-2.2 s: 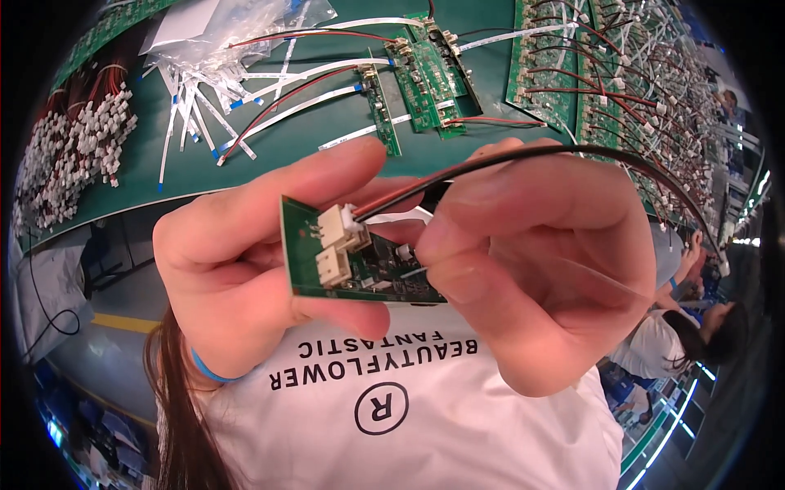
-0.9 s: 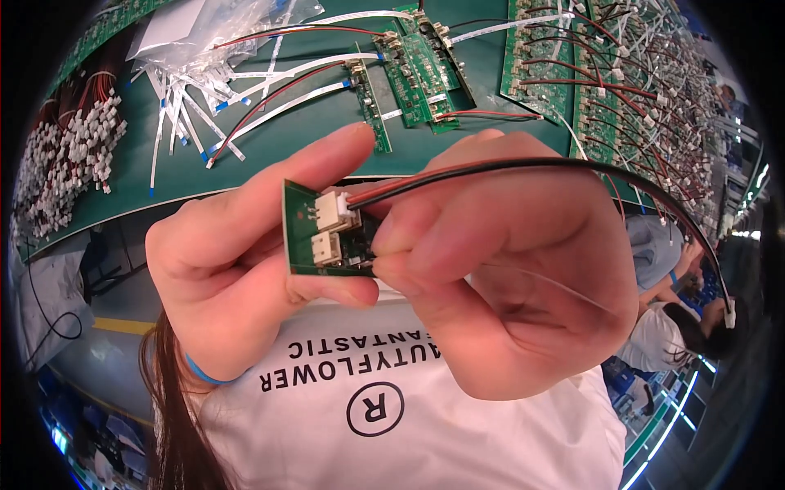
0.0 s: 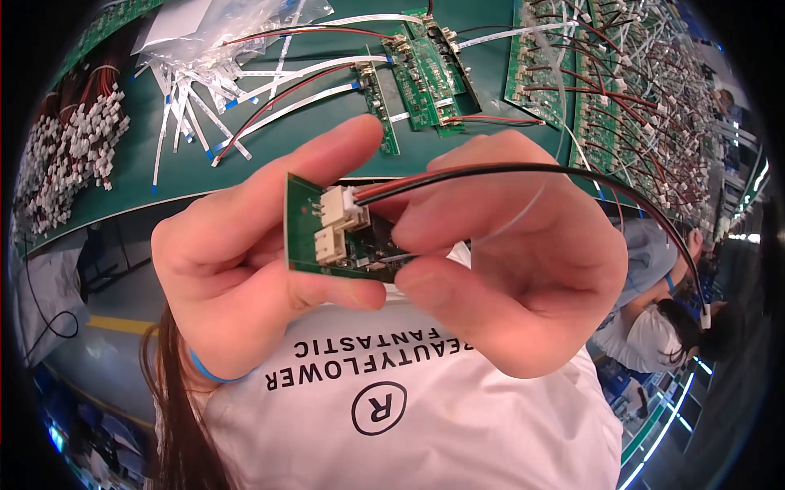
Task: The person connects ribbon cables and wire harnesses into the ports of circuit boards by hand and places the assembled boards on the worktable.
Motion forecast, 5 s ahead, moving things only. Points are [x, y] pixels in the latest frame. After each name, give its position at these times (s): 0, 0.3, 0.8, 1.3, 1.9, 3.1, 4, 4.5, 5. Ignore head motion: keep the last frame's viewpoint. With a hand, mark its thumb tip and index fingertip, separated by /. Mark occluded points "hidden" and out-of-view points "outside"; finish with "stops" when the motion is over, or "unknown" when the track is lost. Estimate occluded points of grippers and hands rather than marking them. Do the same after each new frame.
green circuit board with red-black wire: [346, 238] [346, 239] [333, 215] [349, 216] [350, 99] [310, 96] stops
white ribbon cable: [542, 190] [537, 219] [520, 181] [480, 205] [280, 139] [268, 131] stops
green circuit board with red-black wire: hidden hidden hidden hidden hidden hidden [219, 256] [418, 298] [389, 284]
white ribbon cable: hidden hidden hidden hidden hidden hidden outside [570, 236] [535, 203]
left hand: [375, 369]/[355, 126] [377, 307]/[347, 138] [344, 249]/[345, 126] [324, 263]/[348, 163] [299, 206]/[319, 151] [208, 173]/[220, 176] [301, 298]/[262, 159] [315, 213]/[394, 154] [366, 300]/[373, 125]
right hand: [417, 279]/[430, 234] [410, 267]/[421, 233] [387, 257]/[386, 217] [371, 255]/[370, 188] [349, 122]/[368, 75] unknown

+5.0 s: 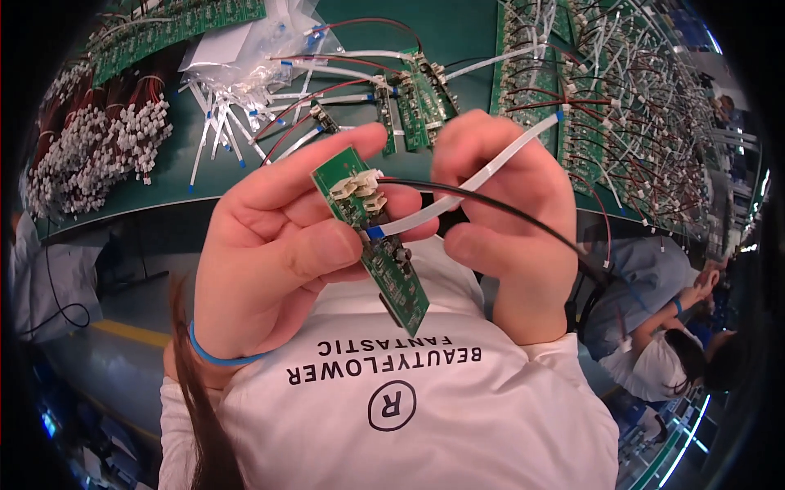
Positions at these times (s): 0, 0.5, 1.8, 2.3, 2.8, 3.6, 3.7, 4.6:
green circuit board with red-black wire: [372, 241] [390, 229] [365, 193] [347, 177] [351, 166] [344, 159] [318, 150] [308, 169]
white ribbon cable: [478, 179] [492, 142] hidden [454, 132] [453, 101] [429, 80] [484, 65] [491, 186]
left hand: [347, 224]/[367, 138] [393, 263]/[362, 151] [371, 222]/[338, 128] [355, 212]/[318, 117] [349, 192]/[320, 109] [332, 169]/[315, 100] [291, 153]/[293, 95] [312, 183]/[303, 112]
right hand: [444, 247]/[435, 122] [414, 250]/[419, 184] [404, 217]/[416, 182] [391, 200]/[409, 172] [394, 178]/[404, 156] [388, 160]/[390, 136] [441, 132]/[438, 109] [379, 253]/[369, 208]

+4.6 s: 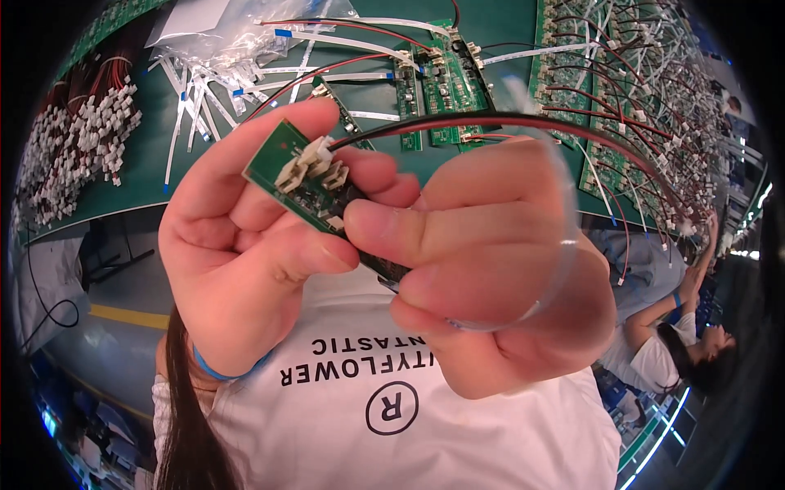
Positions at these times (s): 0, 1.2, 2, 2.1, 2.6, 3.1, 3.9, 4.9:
green circuit board with red-black wire: [321, 196] [262, 171] [397, 263] [390, 258] [388, 248] [377, 242] [375, 231] [358, 194]
white ribbon cable: [567, 245] [632, 280] [619, 316] [581, 301] [573, 257] [575, 257] [563, 245] [564, 222]
left hand: [340, 248]/[307, 98] [139, 157]/[216, 42] [432, 327]/[360, 122] [426, 320]/[348, 120] [400, 387]/[366, 133] [397, 333]/[346, 134] [385, 303]/[348, 141] [375, 254]/[348, 117]
right hand: [413, 298]/[415, 264] [545, 313]/[564, 273] [480, 290]/[527, 278] [463, 278]/[500, 261] [448, 263]/[472, 239] [441, 260]/[466, 233] [445, 248]/[456, 221] [401, 221]/[417, 200]

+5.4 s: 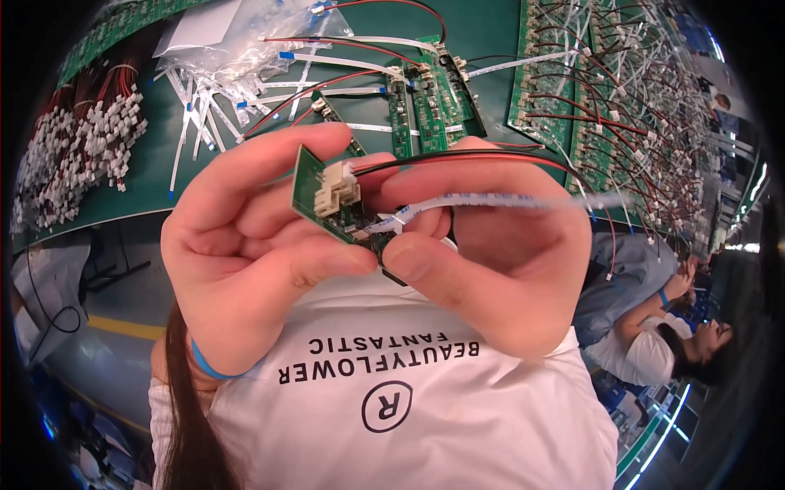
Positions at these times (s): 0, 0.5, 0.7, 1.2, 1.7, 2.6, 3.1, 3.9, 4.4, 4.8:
green circuit board with red-black wire: [347, 214] [336, 214] [329, 191] outside hidden hidden hidden [436, 23] stops
white ribbon cable: [497, 200] [471, 177] [472, 142] hidden hidden hidden hidden outside stops
green circuit board with red-black wire: hidden hidden hidden hidden hidden hidden hidden [419, 155] [581, 193] [688, 220]
white ribbon cable: hidden hidden hidden hidden hidden hidden hidden outside [463, 63] [635, 125]
green circuit board with black buttons: hidden hidden hidden hidden hidden hidden hidden [168, 131] [216, 123] [182, 248]
left hand: [356, 297]/[311, 119] [352, 279]/[319, 129] [332, 235]/[305, 118] unknown
right hand: [405, 245]/[402, 170] [379, 238]/[376, 208] [362, 219]/[374, 207] outside outside outside unknown

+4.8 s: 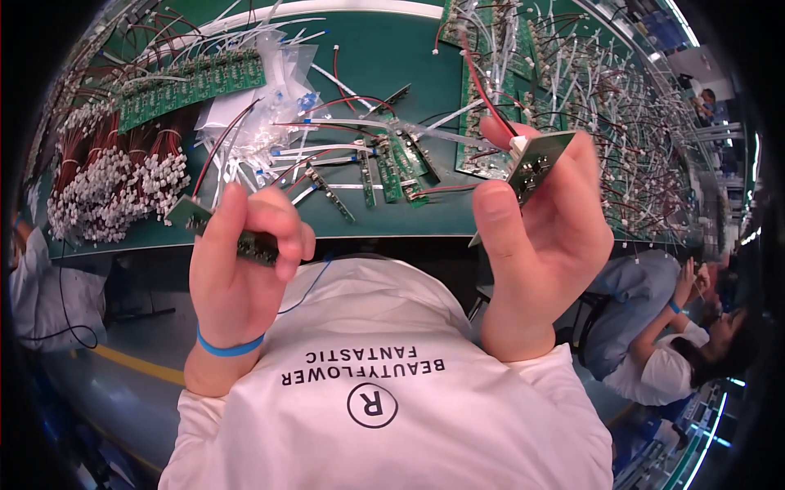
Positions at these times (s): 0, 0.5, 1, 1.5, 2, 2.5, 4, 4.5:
green circuit board with red-black wire: [527, 178] [395, 193] [336, 225] [309, 262] [387, 277] [349, 258] [342, 273] [352, 266]
white ribbon cable: [442, 136] [326, 229] [337, 273] [384, 262] [423, 278] [373, 209] [438, 246] [429, 261]
green circuit board with black buttons: [227, 233] [269, 225] [279, 230] [281, 240] [283, 251] [281, 235] [301, 287] [307, 278]
left hand: [213, 191]/[279, 208] [325, 223]/[350, 200] [335, 256]/[349, 212] [361, 279]/[331, 200] [341, 283]/[364, 235] [345, 260]/[364, 215] [351, 304]/[357, 268] [359, 298]/[369, 258]
right hand: [472, 194]/[508, 137] [384, 221]/[412, 179] [341, 253]/[357, 217] [390, 231]/[374, 198] [407, 219]/[372, 212] [498, 191]/[486, 195] [369, 294]/[365, 270] [372, 293]/[375, 272]

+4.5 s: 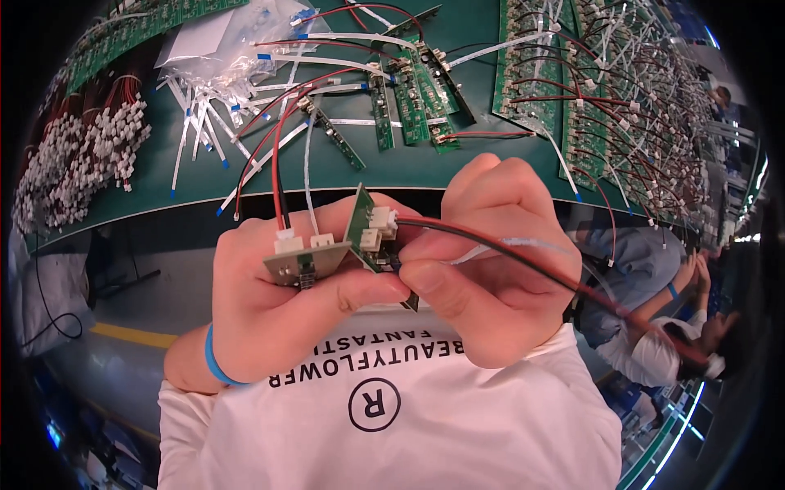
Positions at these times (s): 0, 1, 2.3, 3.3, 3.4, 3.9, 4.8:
green circuit board with red-black wire: [378, 243] [336, 249] [329, 229] [327, 220] [324, 222] [323, 211] [315, 196]
white ribbon cable: [503, 245] [574, 265] hidden [491, 235] [487, 241] [489, 228] [480, 179]
green circuit board with black buttons: [307, 262] [223, 187] [214, 216] [223, 221] [218, 224] [223, 215] [215, 209]
left hand: [388, 291]/[404, 230] [285, 238]/[362, 175] [344, 260]/[358, 149] [372, 268]/[336, 134] [361, 251]/[316, 130] [362, 262]/[334, 124] [356, 240]/[332, 125]
right hand: [409, 286]/[419, 257] [433, 248]/[461, 214] [396, 266]/[411, 229] [385, 243]/[406, 224] [383, 243]/[403, 224] [381, 235]/[386, 221] [380, 222]/[380, 180]

